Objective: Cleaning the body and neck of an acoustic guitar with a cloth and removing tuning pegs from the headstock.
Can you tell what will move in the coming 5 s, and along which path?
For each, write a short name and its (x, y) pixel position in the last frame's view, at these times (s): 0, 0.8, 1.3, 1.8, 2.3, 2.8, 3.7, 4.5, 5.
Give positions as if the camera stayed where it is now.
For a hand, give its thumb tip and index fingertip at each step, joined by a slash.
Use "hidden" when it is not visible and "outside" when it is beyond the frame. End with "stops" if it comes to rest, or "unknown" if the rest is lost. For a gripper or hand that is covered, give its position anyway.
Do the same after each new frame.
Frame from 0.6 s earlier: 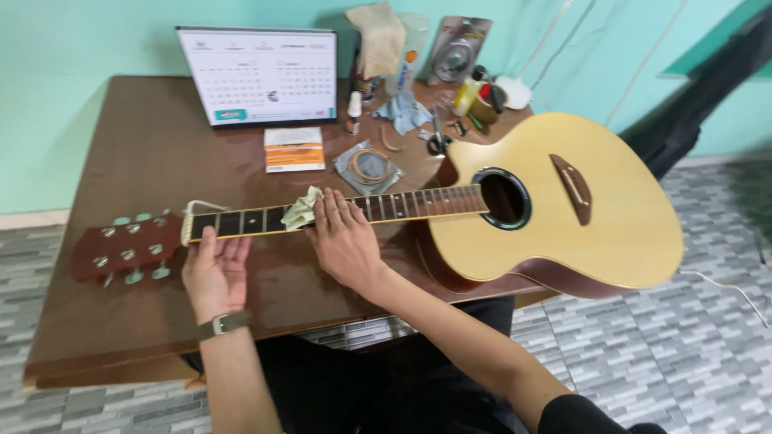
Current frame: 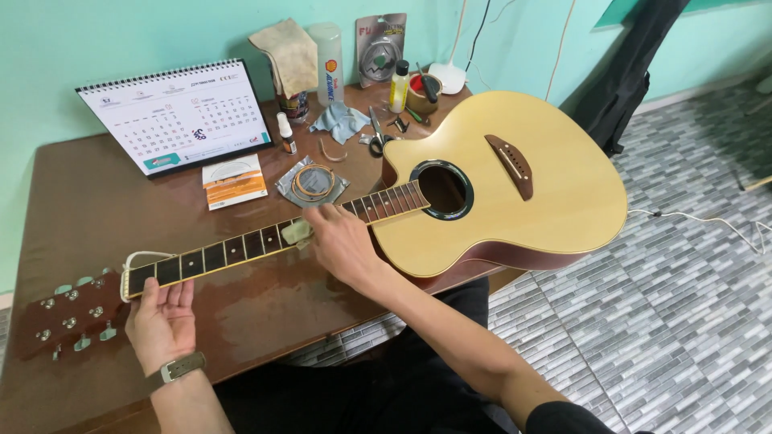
pale yellow-green cleaning cloth: (297, 231) (403, 171) (390, 186) (388, 183) (464, 144) (502, 237) (401, 140) (346, 93) (346, 93)
left hand: (154, 279)/(151, 271) (155, 281)/(149, 274) (153, 279)/(148, 274) (155, 280)/(149, 275) (151, 281)/(146, 274) (148, 277)/(145, 284) (248, 299)/(255, 296) (284, 304)/(284, 297) (285, 307)/(285, 299)
right hand: (326, 231)/(311, 219) (421, 169)/(411, 173) (407, 184)/(388, 192) (408, 179)/(387, 190) (463, 148)/(466, 154) (511, 242)/(502, 234) (400, 131)/(404, 121) (324, 149)/(322, 159) (316, 158)/(314, 161)

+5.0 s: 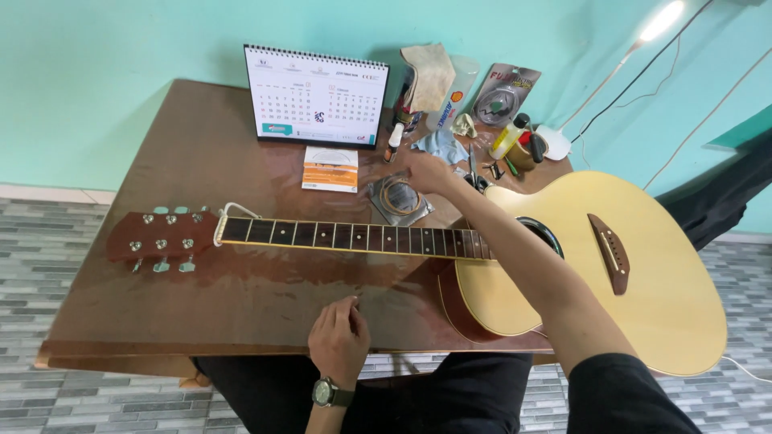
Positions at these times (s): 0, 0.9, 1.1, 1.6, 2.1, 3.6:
thin silver coiled guitar string: hidden hidden (397, 192) (392, 192) (390, 187) (332, 260)
left hand: (350, 307)/(354, 300) (350, 309)/(358, 304) (350, 309)/(358, 303) (349, 308)/(357, 300) (348, 308)/(356, 301) (305, 248)/(320, 241)
right hand: (414, 175)/(410, 177) (416, 184)/(421, 180) (430, 178)/(429, 180) (415, 180)/(415, 186) (415, 173)/(413, 179) (409, 178)/(411, 182)

